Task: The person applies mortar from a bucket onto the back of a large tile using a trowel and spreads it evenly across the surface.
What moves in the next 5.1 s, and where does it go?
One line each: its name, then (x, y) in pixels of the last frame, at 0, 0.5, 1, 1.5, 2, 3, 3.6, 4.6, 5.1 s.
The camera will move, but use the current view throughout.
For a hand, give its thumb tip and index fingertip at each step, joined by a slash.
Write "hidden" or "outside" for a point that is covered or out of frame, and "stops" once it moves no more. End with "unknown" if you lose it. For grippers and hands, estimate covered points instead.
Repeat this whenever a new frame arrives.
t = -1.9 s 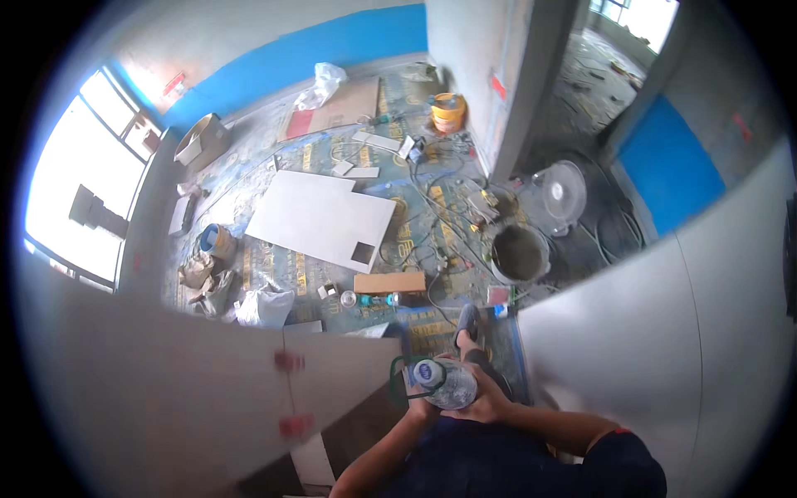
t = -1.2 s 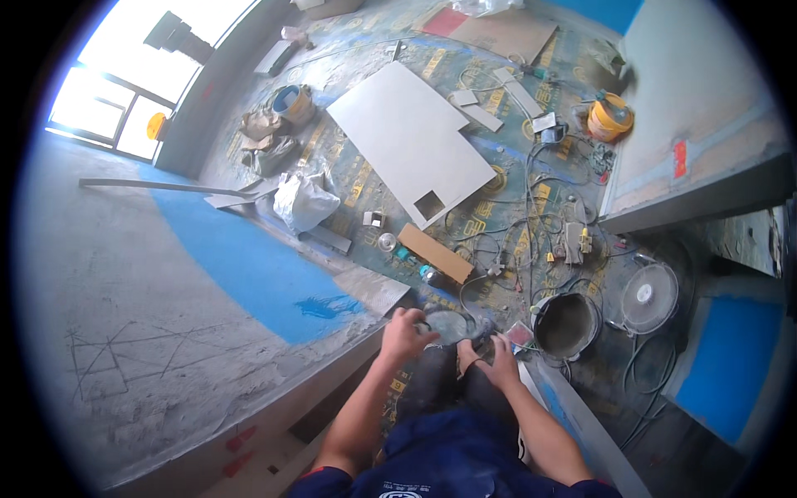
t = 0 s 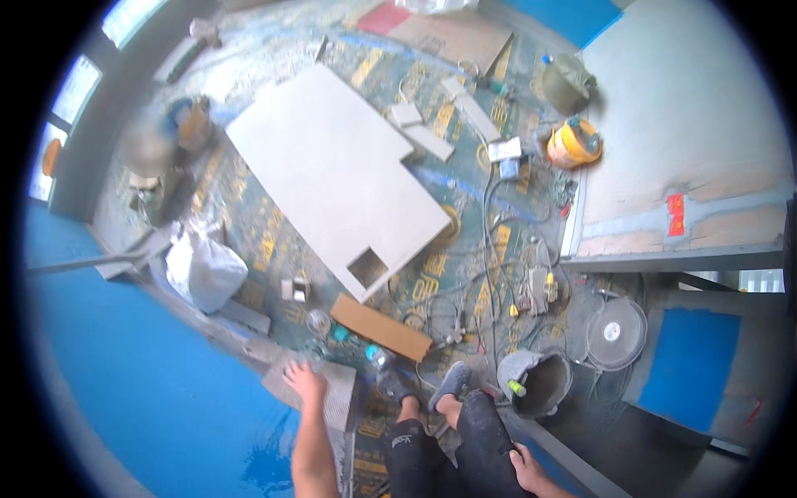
large tile with square cutout: (334, 174) (334, 174) (334, 174) (334, 174) (334, 174) (341, 175) (350, 170) (362, 138) (350, 104)
left hand: (320, 377)/(305, 362) (425, 409)/(413, 407) (533, 348)/(517, 344) (561, 240)/(546, 240) (601, 140)/(588, 147) (443, 227)/(454, 246) (455, 213)/(463, 223) (486, 193)/(493, 204) (489, 141)/(495, 150)
right hand: (515, 453)/(518, 444) (556, 375)/(556, 371) (641, 269)/(634, 279) (636, 163)/(633, 174) (608, 75)/(608, 84) (356, 89)/(369, 93) (346, 86)/(353, 91) (356, 60)/(365, 66) (311, 36)/(319, 37)

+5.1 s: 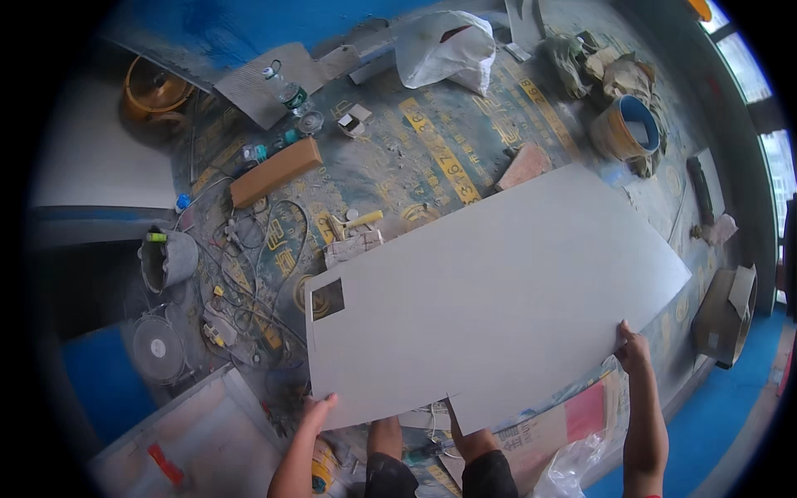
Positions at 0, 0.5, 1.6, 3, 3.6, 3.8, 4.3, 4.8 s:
large tile with square cutout: (492, 299) (510, 287) (513, 191) (483, 158) (491, 228) (490, 233) (487, 238) (478, 236)
left hand: (335, 396)/(330, 394) (313, 376)/(311, 380) (459, 197)/(424, 187) (336, 76)/(315, 82) (420, 132)/(400, 138) (424, 136)/(407, 146) (422, 142)/(406, 148) (405, 158)/(391, 146)
right hand: (624, 320)/(616, 328) (634, 297)/(626, 309) (596, 118)/(597, 145) (510, 275)/(484, 266) (512, 318)/(489, 312) (510, 319)/(489, 312) stops

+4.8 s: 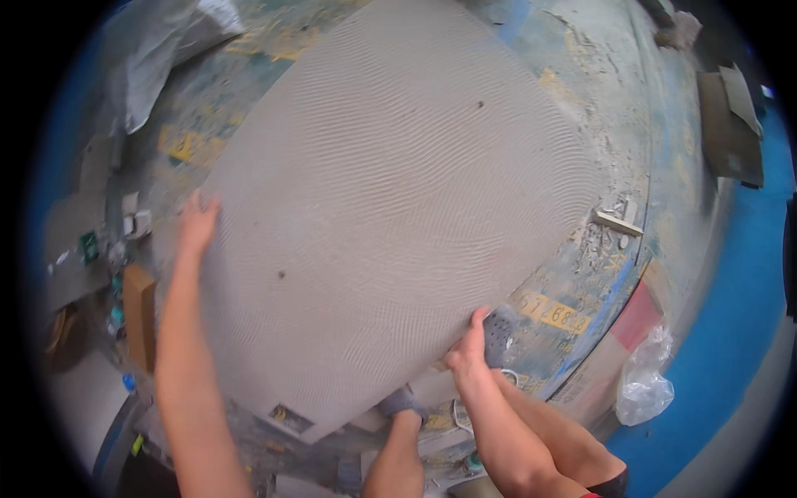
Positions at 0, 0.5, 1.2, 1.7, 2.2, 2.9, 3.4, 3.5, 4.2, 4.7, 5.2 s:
large tile with square cutout: (380, 212) (350, 248) (374, 236) stops
gray mortar bucket: (160, 430) (160, 430) (160, 430) (160, 430) (160, 430) (165, 440) (157, 432) (156, 432) (168, 447) outside (569, 430)
trowel with green handle: (136, 437) (136, 437) (136, 437) (136, 437) (136, 437) (139, 433) (141, 430) (139, 431) (166, 455) outside (601, 467)
left hand: (214, 198)/(196, 193) outside outside outside outside (187, 469)/(191, 466) (151, 453)/(156, 462) (148, 451)/(154, 461) (159, 466)/(159, 467) outside (564, 468)/(550, 479)
right hand: (482, 306)/(453, 304) (488, 294)/(463, 299) (480, 329)/(491, 328) (547, 378)/(551, 369) (169, 491)/(170, 479) outside outside outside outside outside outside

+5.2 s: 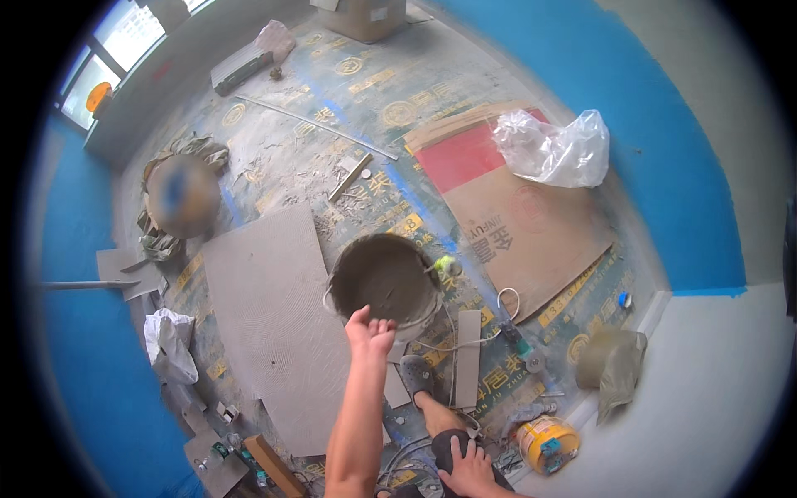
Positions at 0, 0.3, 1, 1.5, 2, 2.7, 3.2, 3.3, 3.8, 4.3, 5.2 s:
gray mortar bucket: (384, 285) (395, 251) (404, 249) stops
trowel with green handle: (441, 265) (448, 222) (452, 214) (462, 217) (419, 235) (409, 247) (397, 246) (396, 243) (378, 266) (279, 305) (305, 249)
left hand: (366, 306)/(363, 318) (385, 271)/(386, 279) (366, 422)/(369, 427) (311, 392)/(301, 393) (301, 388)/(280, 395) (312, 378)/(286, 393) stops
right hand: (443, 473)/(460, 436) (439, 474)/(456, 439) (466, 338)/(476, 306) (473, 207)/(474, 201) (459, 224)/(462, 215) (422, 253)/(425, 254) (421, 261)/(423, 260) (422, 262)/(424, 259) (414, 282)/(420, 278) (311, 311)/(308, 301) (356, 268)/(355, 253)

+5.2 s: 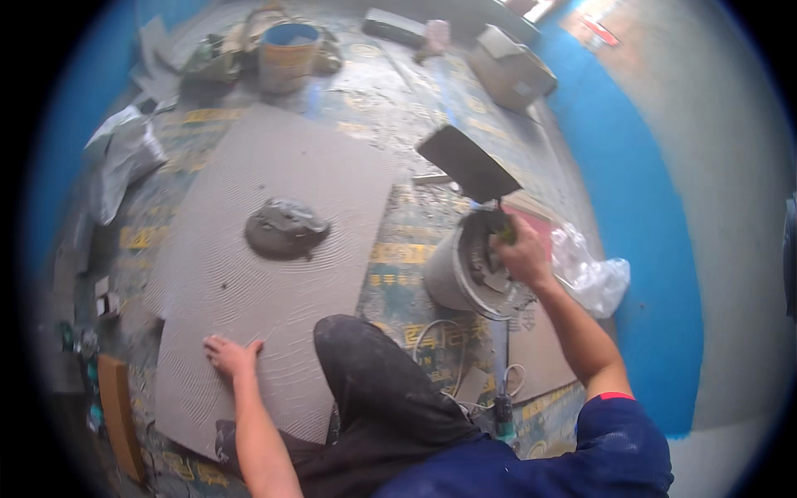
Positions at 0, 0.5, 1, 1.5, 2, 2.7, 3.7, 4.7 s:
trowel with green handle: (477, 174) (487, 274) (494, 262) (519, 251) (291, 284) (516, 248) (512, 258) (297, 249)
left hand: (258, 345)/(209, 337) (253, 348)/(206, 338) (249, 350)/(203, 337) (244, 349)/(228, 341) (224, 361)/(207, 337) (217, 355)/(204, 333) (221, 356)/(206, 333) (197, 416)/(170, 419)
right hand: (497, 238)/(503, 224) (496, 294)/(497, 299) (510, 288)/(509, 290) (541, 288)/(541, 289) (340, 314)/(337, 300) (539, 277)/(544, 270) (534, 292)/(532, 290) (328, 260)/(342, 272)

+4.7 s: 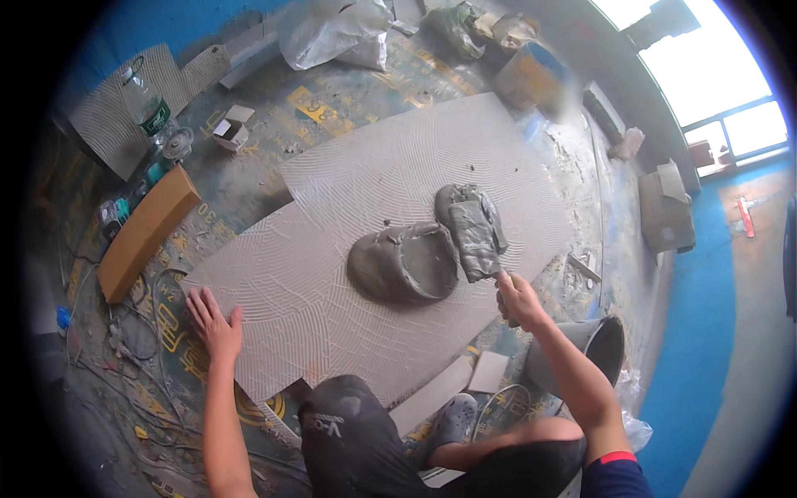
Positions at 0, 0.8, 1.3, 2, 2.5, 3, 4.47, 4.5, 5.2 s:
trowel with green handle: (478, 244) (472, 237) (350, 271) (424, 231) (284, 310) (337, 308) (279, 281) (281, 294) (229, 233)
left hand: (235, 308)/(202, 288) (232, 361)/(228, 369) (230, 357)/(237, 359) (228, 349)/(235, 351) (226, 350)/(233, 351) (226, 351)/(235, 352) (225, 351)/(242, 358) stops
right hand: (502, 274)/(501, 292) (492, 272)/(509, 269) (381, 288)/(392, 310) (448, 253)/(450, 272) (321, 324)/(343, 306) (389, 318)/(401, 297) (321, 281)/(348, 274) (323, 291)/(348, 281) (258, 233)/(275, 212)

